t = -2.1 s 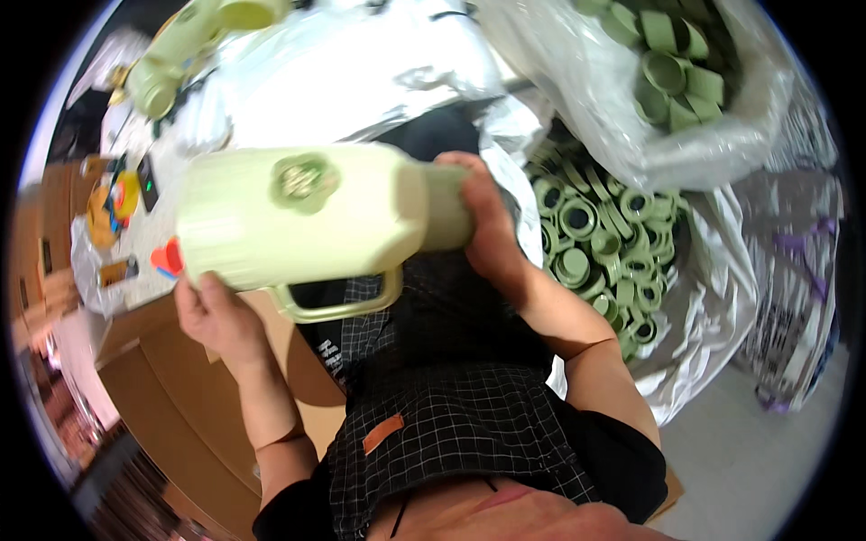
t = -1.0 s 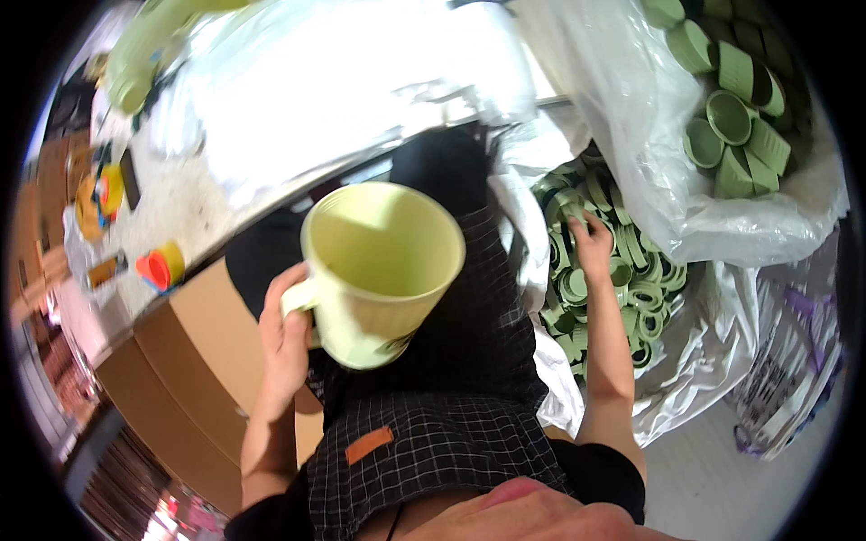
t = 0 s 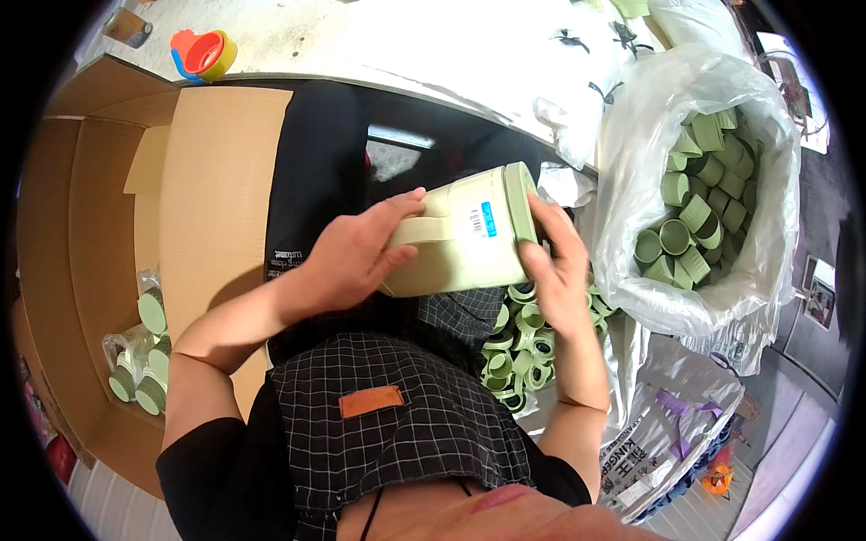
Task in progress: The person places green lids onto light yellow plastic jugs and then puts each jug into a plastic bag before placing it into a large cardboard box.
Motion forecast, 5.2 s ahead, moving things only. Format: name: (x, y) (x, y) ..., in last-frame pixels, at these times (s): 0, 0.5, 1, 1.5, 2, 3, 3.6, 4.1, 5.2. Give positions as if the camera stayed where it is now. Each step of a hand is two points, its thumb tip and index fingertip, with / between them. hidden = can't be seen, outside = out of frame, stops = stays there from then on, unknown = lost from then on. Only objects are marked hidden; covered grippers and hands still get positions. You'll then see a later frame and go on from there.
light yellow plastic jug: (449, 237) (455, 245) (452, 233) (443, 230) (448, 218) (448, 218) (450, 226) (195, 193) hidden
green cup-shaped lid: hidden hidden hidden (374, 233) (384, 240) (384, 240) (382, 261) (234, 325) hidden
green ring-shaped lid: (522, 216) (533, 238) (526, 217) (521, 221) (519, 204) (519, 204) (507, 193) (170, 61) hidden
clear plastic bag: hidden hidden hidden (458, 73) (490, 61) (544, 128) (501, 187) (182, 183) hidden
left hand: (411, 260)/(422, 210) (416, 267)/(431, 221) (416, 262)/(433, 213) (461, 60)/(457, 58) (496, 56)/(500, 66) (534, 136)/(540, 118) (454, 205)/(483, 152) (135, 251)/(115, 228) (193, 122)/(193, 93)
right hand: (536, 236)/(533, 200) (549, 163)/(512, 153) (545, 261)/(532, 194) (529, 218)/(530, 188) (527, 140)/(536, 137) (556, 148)/(563, 138) (523, 252)/(521, 233) (328, 301)/(302, 255) outside

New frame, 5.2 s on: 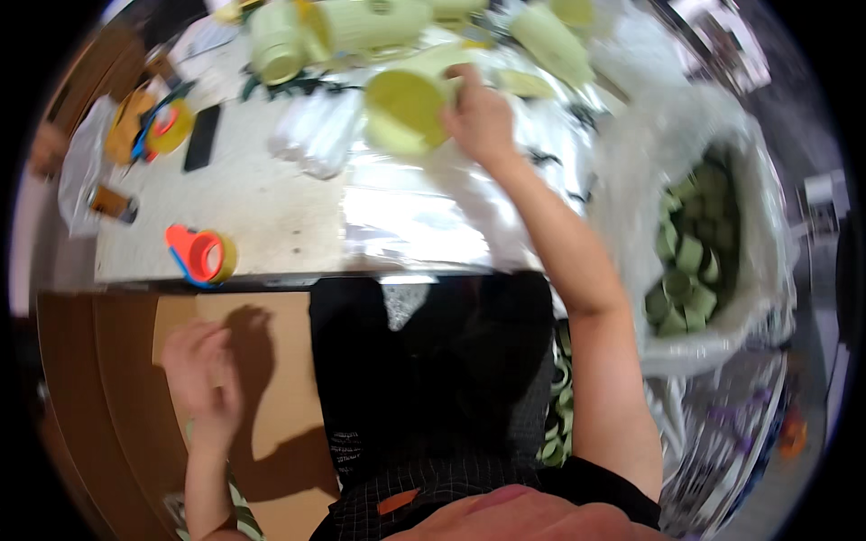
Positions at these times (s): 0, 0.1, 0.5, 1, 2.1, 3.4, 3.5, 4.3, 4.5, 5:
light yellow plastic jug: (413, 101) (388, 170) (328, 268) (455, 309) (469, 344) (495, 413) (493, 411) (493, 392) (517, 363) (493, 378)
green cup-shaped lid: hidden hidden (680, 277) (595, 314) (455, 429) hidden hidden hidden hidden (411, 428)
green ring-shaped lid: hidden hidden hidden hidden (541, 343) (553, 383) (550, 377) (542, 354) (547, 352) (556, 342)
left hand: (222, 353)/(211, 328) (316, 321)/(323, 299) (239, 291)/(255, 278) (372, 304)/(385, 287) (491, 372)/(462, 294) (465, 426)/(458, 395) (466, 427)/(458, 394) (466, 432)/(469, 394) (549, 400)/(551, 389) (445, 214)/(441, 211)
right hand: (448, 103)/(451, 76) (438, 170)/(444, 139) (646, 278)/(657, 270) (634, 318)/(615, 291) (534, 349)/(536, 336) (556, 415)/(546, 366) (557, 407)/(545, 359) (542, 370)/(537, 326) (547, 372)/(543, 330) (568, 299)/(546, 290)

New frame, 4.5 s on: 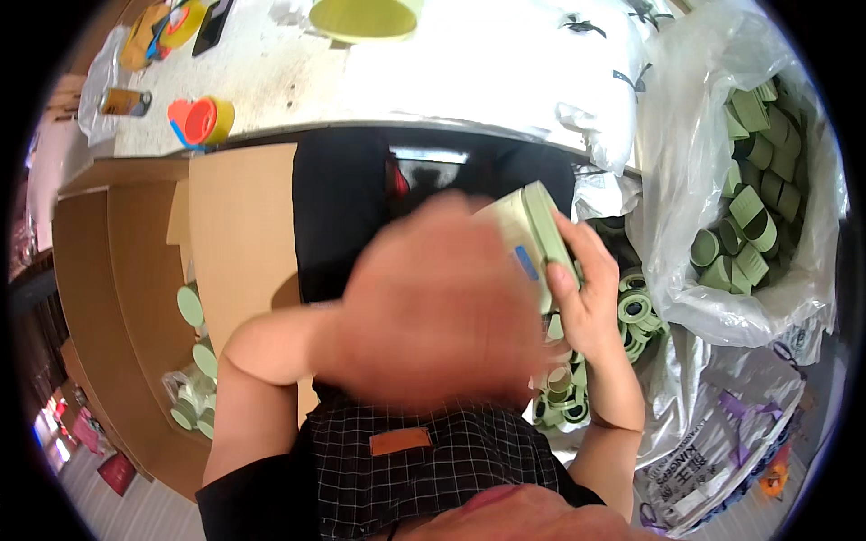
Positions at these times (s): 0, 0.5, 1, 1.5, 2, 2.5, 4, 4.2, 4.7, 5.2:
light yellow plastic jug: (511, 243) (477, 256) (477, 256) (479, 259) (292, 226) (223, 234) hidden hidden hidden (167, 245)
green cup-shaped lid: hidden (381, 303) (381, 303) (387, 310) (342, 341) (204, 219) (172, 205) stops
green ring-shaped lid: (549, 237) (565, 226) (565, 226) (543, 221) (252, 117) hidden hidden hidden hidden hidden
clear plastic bag: hidden (473, 93) (560, 145) (529, 187) (295, 186) (219, 190) hidden hidden hidden (159, 253)
light yellow plastic jug: (365, 16) (365, 16) (365, 16) (365, 16) (365, 16) (365, 16) (316, 88) (313, 111) stops
green cup-shaped lid: hidden hidden hidden hidden hidden hidden (746, 214) (746, 212) (644, 232) (586, 253)
left hand: (526, 290)/(532, 274) (465, 75)/(462, 73) (537, 133)/(546, 147) (477, 169)/(475, 146) (251, 306)/(215, 280) (186, 234)/(192, 233) (270, 107)/(255, 76) (259, 108)/(255, 95) (245, 127)/(249, 107) (256, 159)/(259, 129)
right hand: (546, 265)/(555, 213) (594, 183)/(569, 168) (576, 159)/(580, 143) (583, 244)/(581, 233) (372, 334)/(347, 275) (405, 316)/(391, 295) (755, 222)/(777, 242) (750, 225)/(769, 236) (648, 245)/(681, 237) (583, 249)/(610, 227)

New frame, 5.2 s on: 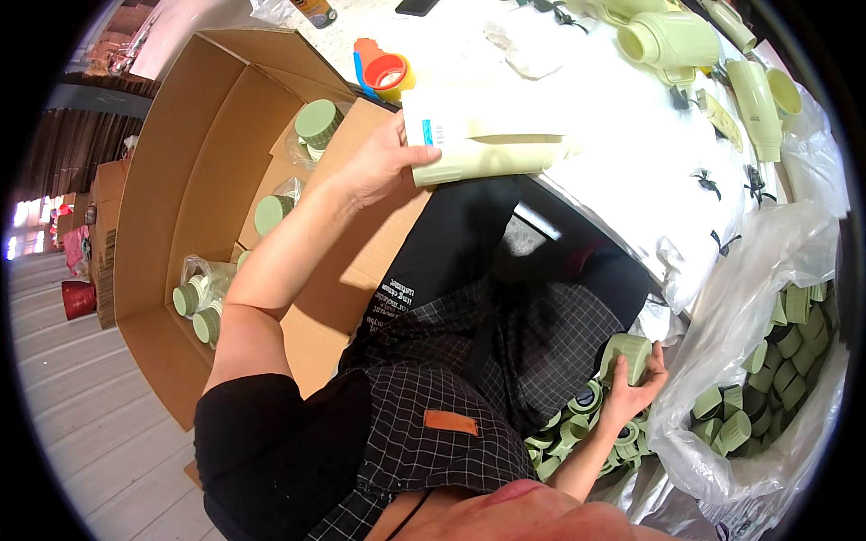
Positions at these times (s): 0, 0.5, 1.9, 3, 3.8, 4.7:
light yellow plastic jug: (487, 133) (526, 218) (531, 274) (547, 338) (559, 330) (550, 331)
green cup-shaped lid: (625, 360) (672, 317) hidden hidden hidden (497, 309)
green ring-shaped lid: hidden hidden (554, 361) (607, 354) (617, 330) (619, 341)
left hand: (442, 139)/(449, 116) (444, 141)/(464, 146) (486, 253)/(486, 215) (507, 347)/(532, 301) (516, 327)/(542, 290) (651, 197)/(644, 209)
right hand: (625, 355)/(652, 349) (654, 332)/(683, 287) (548, 370)/(550, 373) (590, 372)/(617, 340) (660, 362)/(654, 296) (639, 267)/(643, 261)

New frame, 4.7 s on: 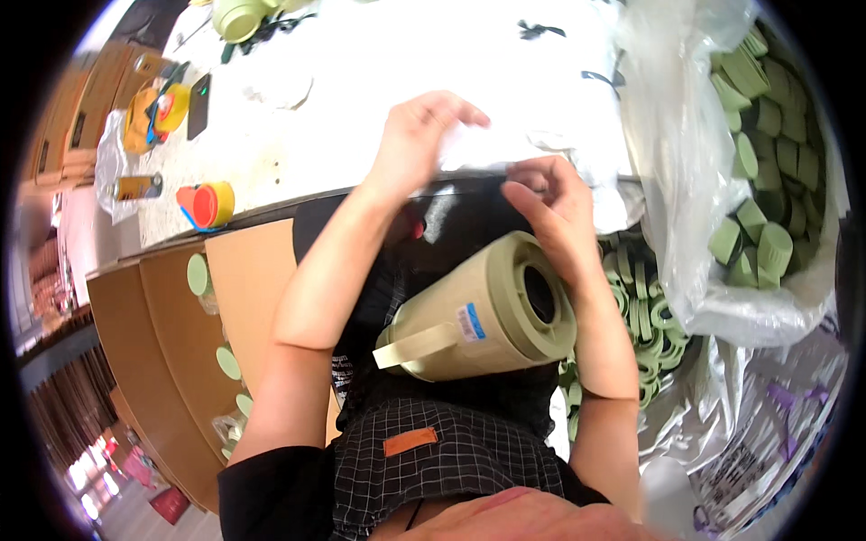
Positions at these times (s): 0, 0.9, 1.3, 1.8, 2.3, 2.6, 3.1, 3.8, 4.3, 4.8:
light yellow plastic jug: (463, 322) (463, 322) (463, 322) (454, 332) (202, 356) (244, 411) (245, 429) hidden hidden (191, 466)
green cup-shaped lid: (386, 346) hidden hidden hidden (299, 413) (221, 416) (222, 424) hidden hidden (224, 417)
green ring-shaped lid: (533, 295) (533, 295) (533, 295) (493, 314) (114, 296) hidden hidden hidden hidden hidden
clear plastic bag: (471, 146) (650, 231) (758, 399) (464, 311) (171, 425) (236, 410) (236, 413) hidden hidden (184, 447)
light yellow plastic jug: hidden outside outside outside outside outside outside outside (316, 139) (311, 149)
green cup-shaped lid: hidden hidden hidden hidden hidden hidden hidden (745, 215) (742, 224) (266, 127)
left hand: (464, 107)/(474, 122) (466, 177)/(482, 184) (388, 162)/(407, 138) (420, 368)/(404, 305) (248, 393)/(233, 389) (241, 428)/(253, 423) (227, 431)/(216, 435) outside (349, 165)/(248, 78) (353, 184)/(223, 113)
right hand: (508, 189)/(512, 175) (464, 201)/(499, 183) (547, 192)/(565, 195) (521, 344)/(523, 311) (325, 416)/(276, 370) (324, 410)/(286, 382) (359, 318)/(337, 296) (723, 220)/(750, 216) (744, 225)/(769, 226) (307, 177)/(249, 132)

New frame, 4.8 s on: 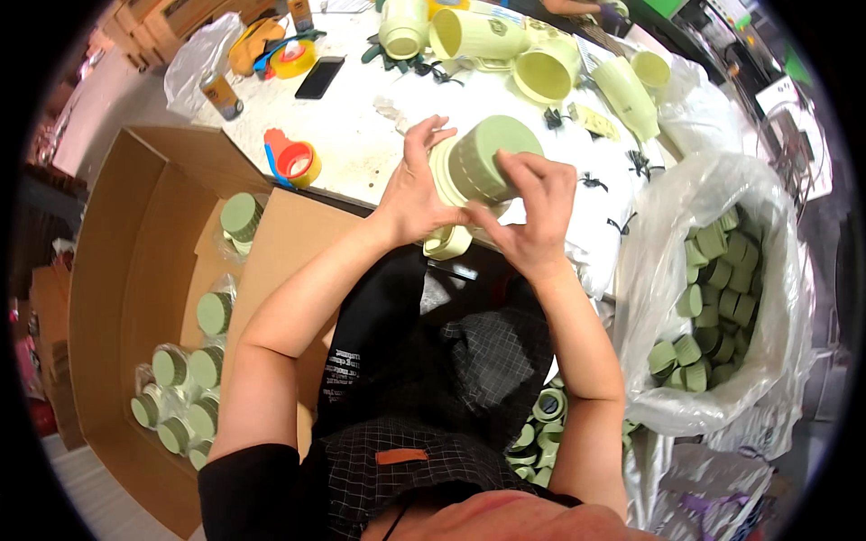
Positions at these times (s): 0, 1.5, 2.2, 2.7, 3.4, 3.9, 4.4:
light yellow plastic jug: (457, 183) (440, 294) (486, 332) (497, 335) (479, 356) (468, 356) (472, 349)
green cup-shaped lid: (495, 158) hidden (440, 355) (436, 373) hidden hidden hidden
green ring-shaped lid: hidden hidden hidden (544, 375) (547, 348) (534, 348) (534, 341)
left hand: (482, 221)/(434, 116) (409, 249)/(411, 230) (446, 314)/(439, 292) (452, 321)/(453, 305) (454, 349)/(463, 318) (448, 339)/(448, 303) (448, 348)/(450, 304)
right hand: (481, 200)/(500, 155) (542, 383)/(554, 377) (496, 342)/(508, 341) (562, 371)/(555, 361) (528, 397)/(543, 348) (514, 387)/(534, 338) (516, 375)/(532, 330)

